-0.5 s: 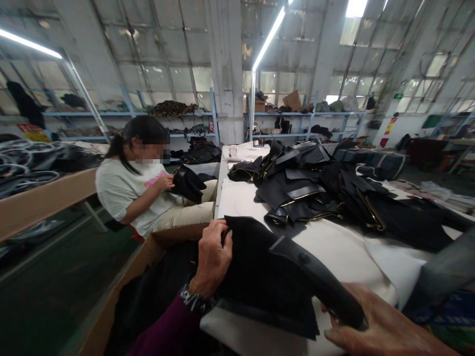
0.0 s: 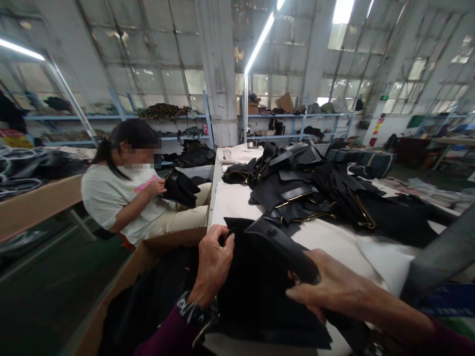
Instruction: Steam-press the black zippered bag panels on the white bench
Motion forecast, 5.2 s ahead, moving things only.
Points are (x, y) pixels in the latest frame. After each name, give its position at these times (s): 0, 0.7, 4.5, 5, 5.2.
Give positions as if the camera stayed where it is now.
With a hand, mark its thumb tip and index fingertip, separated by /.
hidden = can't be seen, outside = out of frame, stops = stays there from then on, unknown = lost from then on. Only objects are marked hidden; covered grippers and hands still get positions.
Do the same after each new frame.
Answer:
black handheld steamer: (286, 250) (301, 246) hidden hidden (315, 293)
black zippered bag panel: (256, 292) (273, 294) hidden hidden hidden
black zippered bag panel: (286, 194) (286, 194) (294, 244) (289, 242) (288, 238)
left hand: (233, 233)/(232, 240) (254, 237)/(252, 245) (272, 265)/(269, 262) (265, 250)/(261, 263) (267, 250)/(263, 264)
right hand: (291, 298)/(297, 295) (303, 285)/(310, 287) unknown

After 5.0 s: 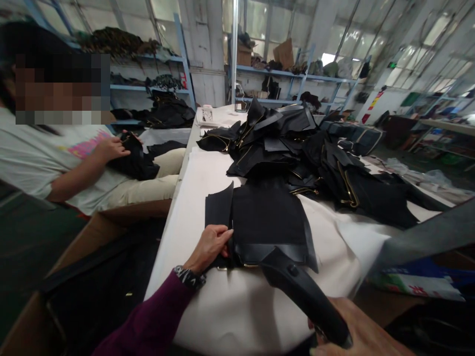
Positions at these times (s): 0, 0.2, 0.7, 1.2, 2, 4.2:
black handheld steamer: hidden (284, 281) (274, 264) (275, 266) (293, 277) (301, 294)
left hand: (236, 229)/(229, 244) (236, 231)/(230, 246) (237, 231)/(236, 248) (243, 232)/(240, 249) (248, 236)/(242, 250) (240, 217)/(253, 219)

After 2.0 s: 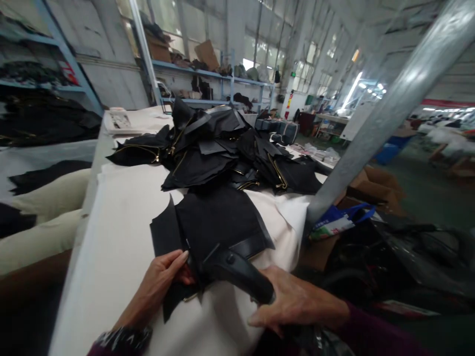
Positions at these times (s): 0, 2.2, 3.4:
black handheld steamer: (239, 273) (249, 284) (201, 286)
left hand: (193, 252)/(190, 270) (183, 233)/(199, 230) (179, 236)/(196, 232)
right hand: (254, 331)/(264, 320) (258, 341)/(259, 311) (202, 337)/(219, 301)

